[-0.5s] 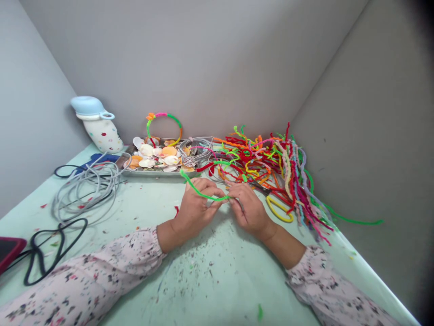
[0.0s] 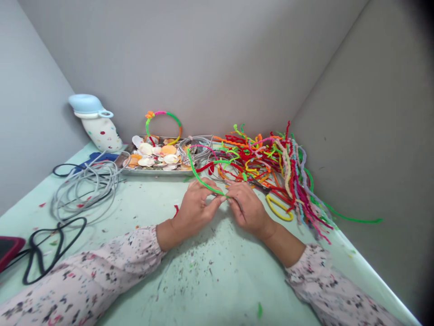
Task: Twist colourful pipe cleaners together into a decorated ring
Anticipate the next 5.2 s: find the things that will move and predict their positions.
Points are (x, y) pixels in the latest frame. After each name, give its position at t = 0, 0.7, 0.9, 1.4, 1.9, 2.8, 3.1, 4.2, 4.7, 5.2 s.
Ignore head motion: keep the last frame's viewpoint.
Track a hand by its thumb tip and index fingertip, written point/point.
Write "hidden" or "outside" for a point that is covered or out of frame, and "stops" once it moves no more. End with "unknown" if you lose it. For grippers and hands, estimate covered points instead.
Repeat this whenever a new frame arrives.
green pipe cleaner: (199, 180) (204, 176) (204, 176) (209, 173) (210, 175) (211, 177) (210, 177) (225, 191) stops
grey wire ring with red wrapping: (221, 182) (221, 183) (221, 182) (225, 182) (225, 182) (223, 182) (223, 182) (229, 176) stops
right hand: (231, 202)/(225, 199) (230, 202)/(223, 201) (230, 201)/(223, 199) (232, 197)/(227, 195) (232, 198)/(227, 196) (232, 199)/(224, 195) (232, 199)/(224, 195) (230, 192)/(229, 193) (228, 194)/(229, 194) (231, 193)/(228, 190)

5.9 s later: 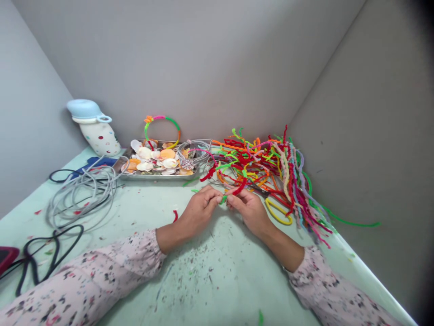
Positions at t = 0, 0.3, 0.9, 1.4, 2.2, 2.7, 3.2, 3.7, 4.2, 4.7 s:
green pipe cleaner: (223, 199) (224, 195) (226, 192) (221, 198) (223, 196) (205, 192) (202, 213) (207, 204) (211, 192) (212, 176)
grey wire ring with red wrapping: (229, 182) (230, 181) (233, 182) (231, 184) (227, 185) (229, 185) (226, 190) (225, 190) stops
left hand: (222, 197)/(226, 204) (219, 197)/(224, 190) (221, 200)/(227, 191) (224, 204)/(224, 192) (220, 201)/(224, 195) (226, 210)/(230, 203) (220, 202)/(226, 192) (221, 204)/(225, 197) (221, 204)/(223, 200) (223, 204)/(221, 205)
right hand: (228, 197)/(226, 198) (232, 193)/(229, 192) (240, 187)/(237, 188) (229, 193)/(227, 192) (227, 202)/(222, 190) (241, 199)/(238, 192) (233, 204)/(228, 198) (233, 205)/(227, 203) stops

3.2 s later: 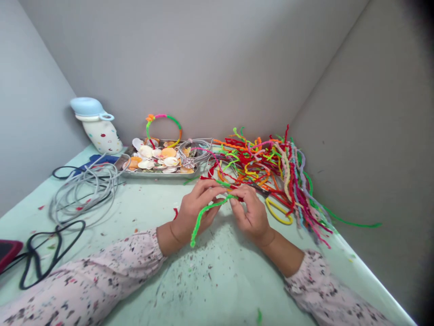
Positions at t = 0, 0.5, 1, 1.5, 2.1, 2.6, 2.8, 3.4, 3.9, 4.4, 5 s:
green pipe cleaner: (203, 211) (207, 202) (211, 190) (213, 174) (215, 174) (218, 175) (218, 176) (218, 176) (219, 180) stops
left hand: (220, 200)/(227, 191) (221, 202)/(225, 195) (221, 202)/(224, 198) (223, 202)/(221, 203) (222, 198)/(220, 202) (220, 198)/(217, 206) (220, 197)/(218, 205) (220, 199)/(217, 205) (219, 198)/(218, 204) (217, 204)/(222, 198) (219, 201)/(227, 196)
right hand: (233, 202)/(229, 196) (233, 203)/(228, 202) (232, 205)/(226, 203) (231, 205)/(225, 201) (229, 204)/(224, 202) (228, 207)/(222, 203) (228, 207)/(221, 204) (225, 207)/(223, 210) (225, 206)/(223, 208) (228, 204)/(222, 203) (229, 203)/(224, 201)

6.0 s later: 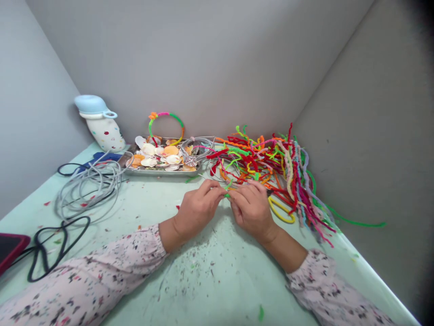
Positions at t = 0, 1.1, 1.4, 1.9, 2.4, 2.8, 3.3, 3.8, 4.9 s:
green pipe cleaner: (228, 192) (232, 189) (231, 194) (230, 196) (224, 205) (224, 207) (223, 210) (225, 212) (233, 217)
grey wire ring with red wrapping: (227, 183) (225, 178) (222, 183) (216, 183) (215, 183) (215, 183) (215, 183) (216, 183) (224, 182)
left hand: (223, 196)/(225, 192) (222, 192)/(219, 182) (229, 196)/(228, 195) (229, 196)/(225, 199) (230, 195)/(225, 201) (229, 194)/(221, 203) (229, 193)/(218, 203) (228, 193)/(215, 203) (219, 190)/(221, 198)

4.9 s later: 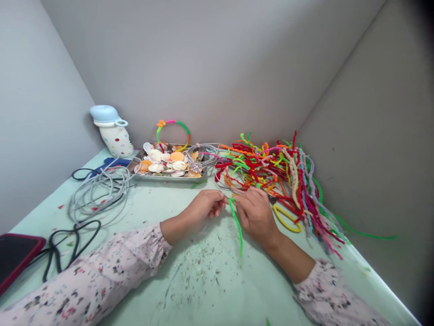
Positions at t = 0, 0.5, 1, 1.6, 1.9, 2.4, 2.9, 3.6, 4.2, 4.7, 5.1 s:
green pipe cleaner: (238, 225) (242, 222) (250, 202) (243, 193) (240, 186) (245, 185) (247, 183) (238, 188) (234, 194) (234, 194) (230, 202)
left hand: (224, 196)/(226, 204) (227, 201)/(232, 194) (228, 201)/(228, 203) (228, 201)/(226, 205) (226, 202)/(223, 207) (225, 203)/(226, 198) (226, 203)/(231, 201) (226, 201)/(230, 200) (224, 202)/(229, 200) (226, 203)/(228, 200) (225, 201)/(227, 203)

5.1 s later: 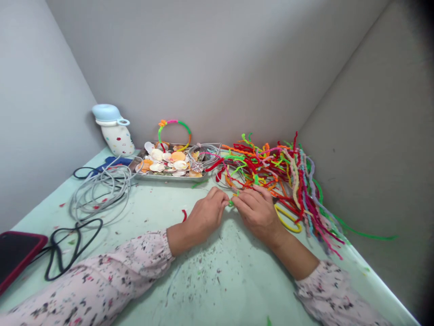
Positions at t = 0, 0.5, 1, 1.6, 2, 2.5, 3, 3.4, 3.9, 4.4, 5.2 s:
green pipe cleaner: (232, 202) (233, 205) (233, 213) (242, 232) (246, 224) (238, 202) (234, 195) (232, 192) (230, 186) (234, 183) (236, 181)

